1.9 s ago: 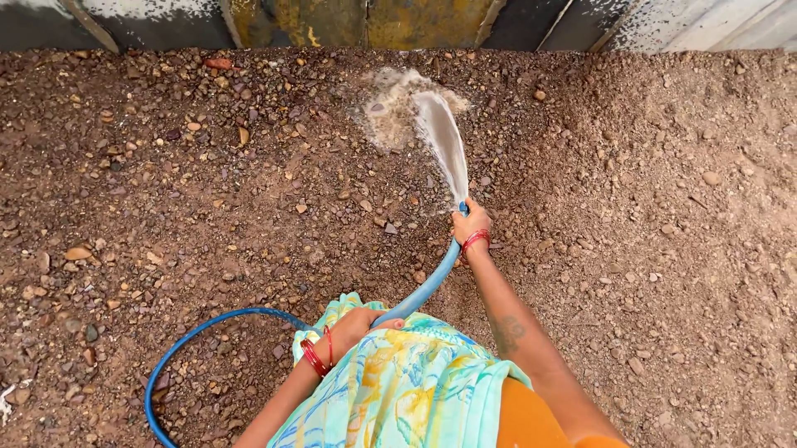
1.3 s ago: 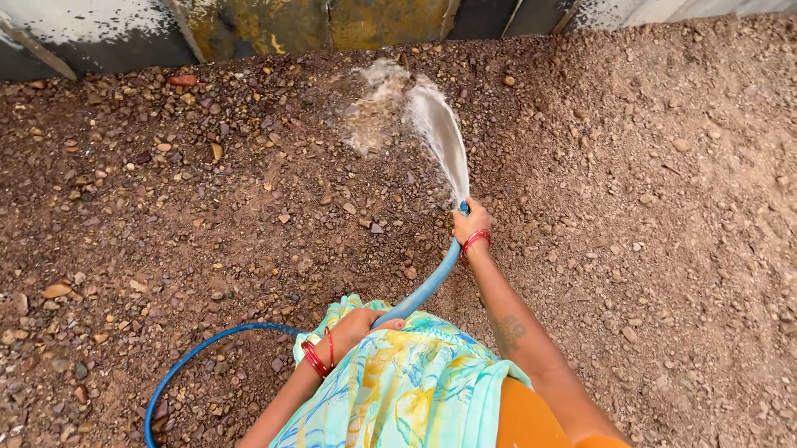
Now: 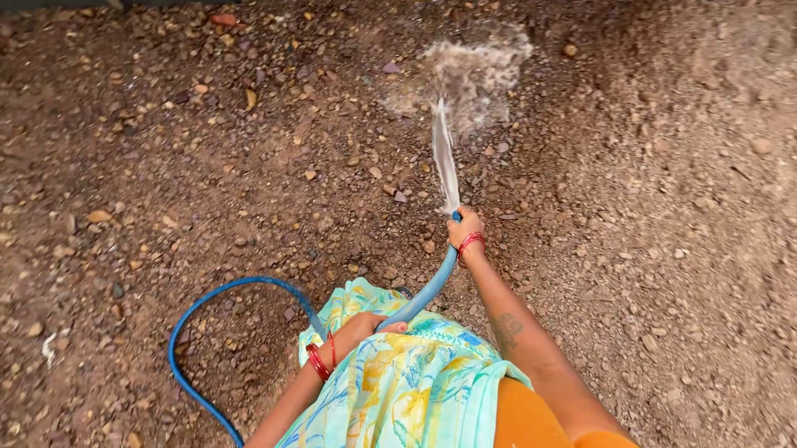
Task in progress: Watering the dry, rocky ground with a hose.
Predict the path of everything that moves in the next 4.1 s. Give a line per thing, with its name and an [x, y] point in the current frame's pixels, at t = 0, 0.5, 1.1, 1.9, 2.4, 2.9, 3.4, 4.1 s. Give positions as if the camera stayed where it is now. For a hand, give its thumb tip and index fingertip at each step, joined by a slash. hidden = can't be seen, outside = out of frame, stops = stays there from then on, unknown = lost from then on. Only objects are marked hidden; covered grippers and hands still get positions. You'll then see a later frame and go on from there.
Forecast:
blue garden hose: [417, 302] [414, 326] [411, 342] [435, 345] [438, 313] [434, 313] [421, 312] [408, 309]
left hand: [405, 328]/[392, 343] [410, 359]/[398, 382] [414, 383]/[414, 395] [428, 383]/[422, 398] [432, 344]/[428, 360] [417, 343]/[408, 362] [391, 334]/[376, 350] [371, 342]/[368, 345]
right hand: [450, 222]/[458, 209] [414, 236]/[418, 221] [390, 251]/[388, 236] [433, 253]/[434, 239] [444, 238]/[446, 226] [452, 244]/[453, 238] [456, 242]/[457, 240] [453, 235]/[452, 232]

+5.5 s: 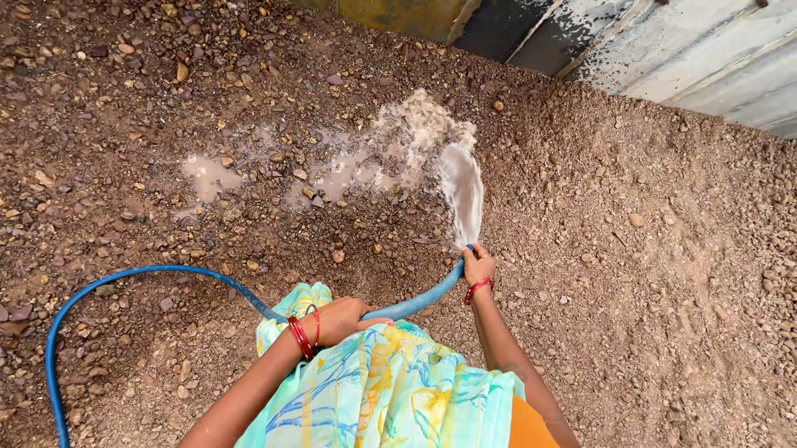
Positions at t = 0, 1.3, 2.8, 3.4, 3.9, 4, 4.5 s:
blue garden hose: [411, 306] [417, 309] [424, 309] [425, 310] [427, 312] stops
left hand: [390, 326]/[379, 326] [381, 329]/[373, 329] [379, 332]/[369, 328] stops
right hand: [465, 247]/[473, 242] [477, 247]/[491, 240] [493, 242]/[509, 235] [496, 242]/[511, 237] [501, 245]/[519, 239] [501, 246]/[517, 241] [517, 250]/[532, 243]

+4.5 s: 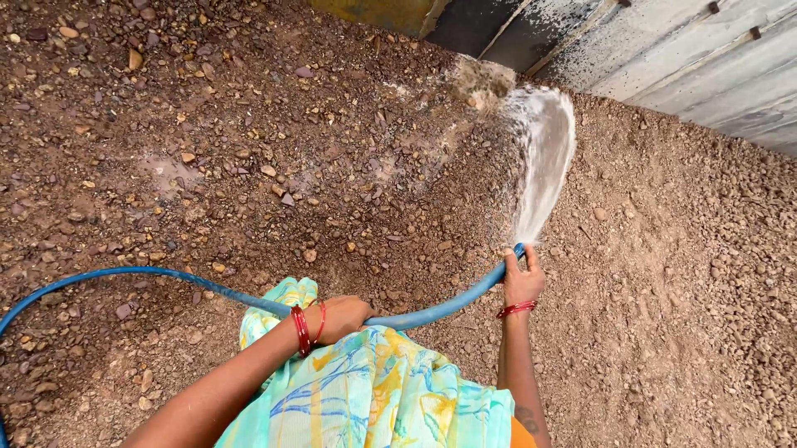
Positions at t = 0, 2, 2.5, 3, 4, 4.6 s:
blue garden hose: [427, 315] [417, 315] [437, 303] [458, 306] [442, 309] [436, 311]
right hand: [508, 250]/[521, 244] [493, 260]/[507, 256] [505, 257]/[521, 253] [508, 259]/[522, 251] [485, 259]/[500, 251] [477, 263]/[490, 256]

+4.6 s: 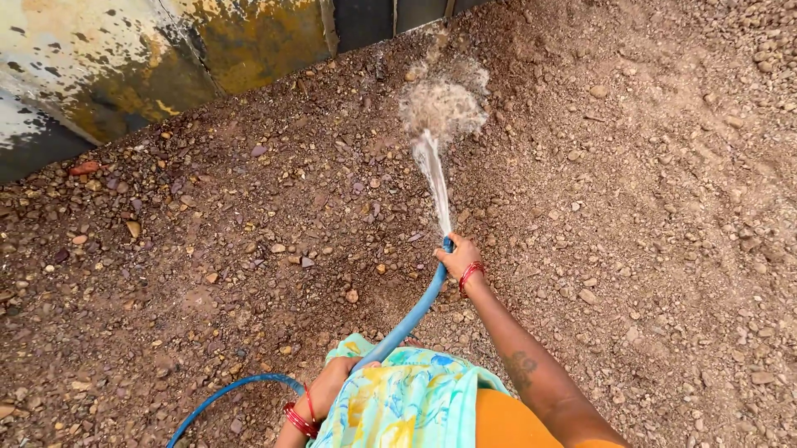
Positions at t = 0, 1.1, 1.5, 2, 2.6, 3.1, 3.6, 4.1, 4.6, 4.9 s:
blue garden hose: [402, 331] [411, 325] [417, 322] [421, 323] [424, 322] [425, 320] [427, 318] [429, 320] [421, 322] [415, 324]
right hand: [436, 252]/[450, 236] [451, 240]/[469, 220] [457, 236]/[476, 216] [462, 234]/[482, 213] [467, 231]/[487, 210] [469, 226]/[491, 203] [472, 223]/[495, 198] [474, 221]/[500, 197] [460, 236]/[480, 216] [450, 242]/[467, 226]

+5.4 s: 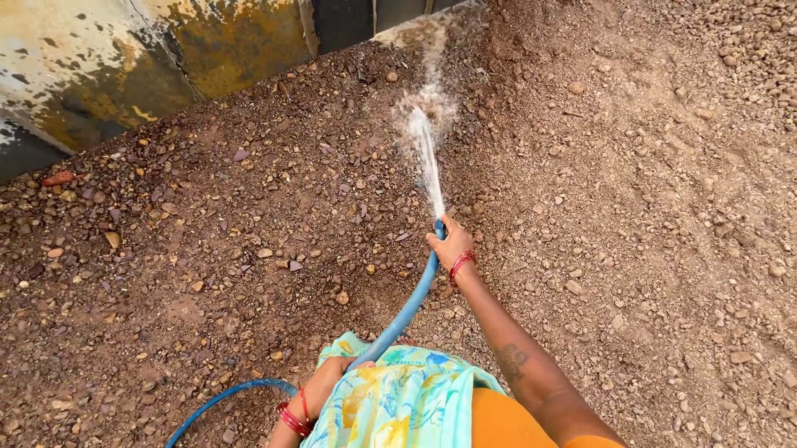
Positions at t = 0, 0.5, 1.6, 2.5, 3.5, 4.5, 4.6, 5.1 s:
blue garden hose: [400, 322] [406, 320] [405, 320] [398, 322] [405, 324] [401, 331] [397, 334] [374, 348]
left hand: [372, 369]/[372, 378] [379, 365]/[374, 379] [387, 368]/[384, 386] [386, 372]/[384, 388] [389, 370]/[388, 388] [382, 375]/[382, 386] [378, 379]/[377, 393] [360, 393]/[365, 408]
right hand: [429, 236]/[443, 221] [433, 230]/[449, 209] [415, 228]/[426, 207] [398, 228]/[406, 209] [415, 237]/[424, 224] [414, 250]/[424, 232] [405, 253]/[414, 234] [370, 266]/[376, 248]

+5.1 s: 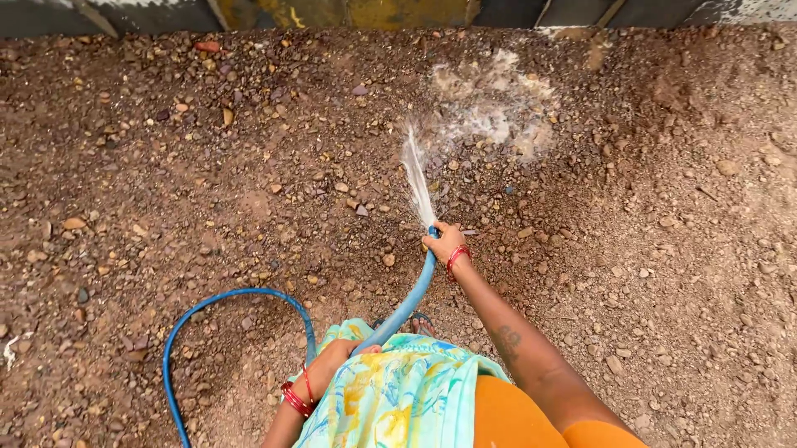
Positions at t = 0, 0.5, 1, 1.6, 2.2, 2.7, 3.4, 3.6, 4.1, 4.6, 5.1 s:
blue garden hose: [400, 316] [406, 316] [431, 319] [447, 324] [457, 334] [451, 335] [431, 330] [426, 328] [416, 329] [409, 331] [405, 340]
left hand: [376, 351]/[374, 366] [381, 345]/[374, 364] [403, 341]/[387, 357] [419, 339]/[405, 349] [428, 347]/[408, 354] [423, 348]/[403, 356] [406, 343]/[393, 354] [402, 342]/[389, 354] [394, 344]/[381, 359] [390, 350]/[386, 361] [394, 362]/[389, 376]
right hand: [424, 239]/[436, 224] [441, 250]/[454, 237] [477, 263]/[490, 255] [510, 275]/[529, 269] [525, 284]/[546, 280] [519, 285]/[535, 280] [488, 276]/[503, 268] [478, 274]/[494, 267] [460, 274]/[470, 268] [442, 272]/[454, 262] [424, 271]/[431, 260]

